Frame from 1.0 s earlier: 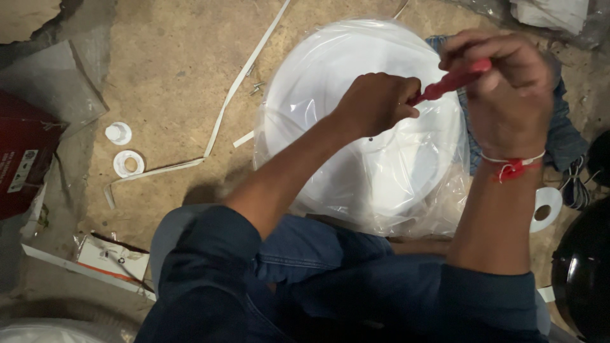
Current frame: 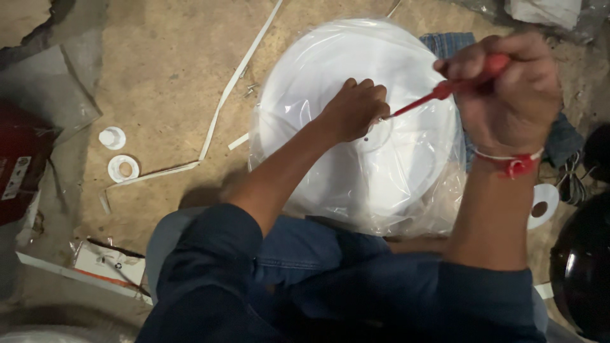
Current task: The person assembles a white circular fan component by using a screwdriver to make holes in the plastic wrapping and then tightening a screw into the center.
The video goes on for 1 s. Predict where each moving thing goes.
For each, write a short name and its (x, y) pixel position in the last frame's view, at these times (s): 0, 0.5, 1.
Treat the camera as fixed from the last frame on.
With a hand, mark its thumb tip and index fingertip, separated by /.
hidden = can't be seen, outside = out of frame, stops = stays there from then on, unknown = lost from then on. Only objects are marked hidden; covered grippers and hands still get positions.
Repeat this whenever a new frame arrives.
red screwdriver: (453, 88) (481, 92) (538, 175)
small metal screw: (381, 119) (367, 72) (251, 75)
left hand: (373, 119)/(373, 123) (375, 80)/(375, 73) (246, 72)/(255, 58)
right hand: (510, 73)/(490, 60) (502, 49)/(488, 55) (427, 98)/(421, 99)

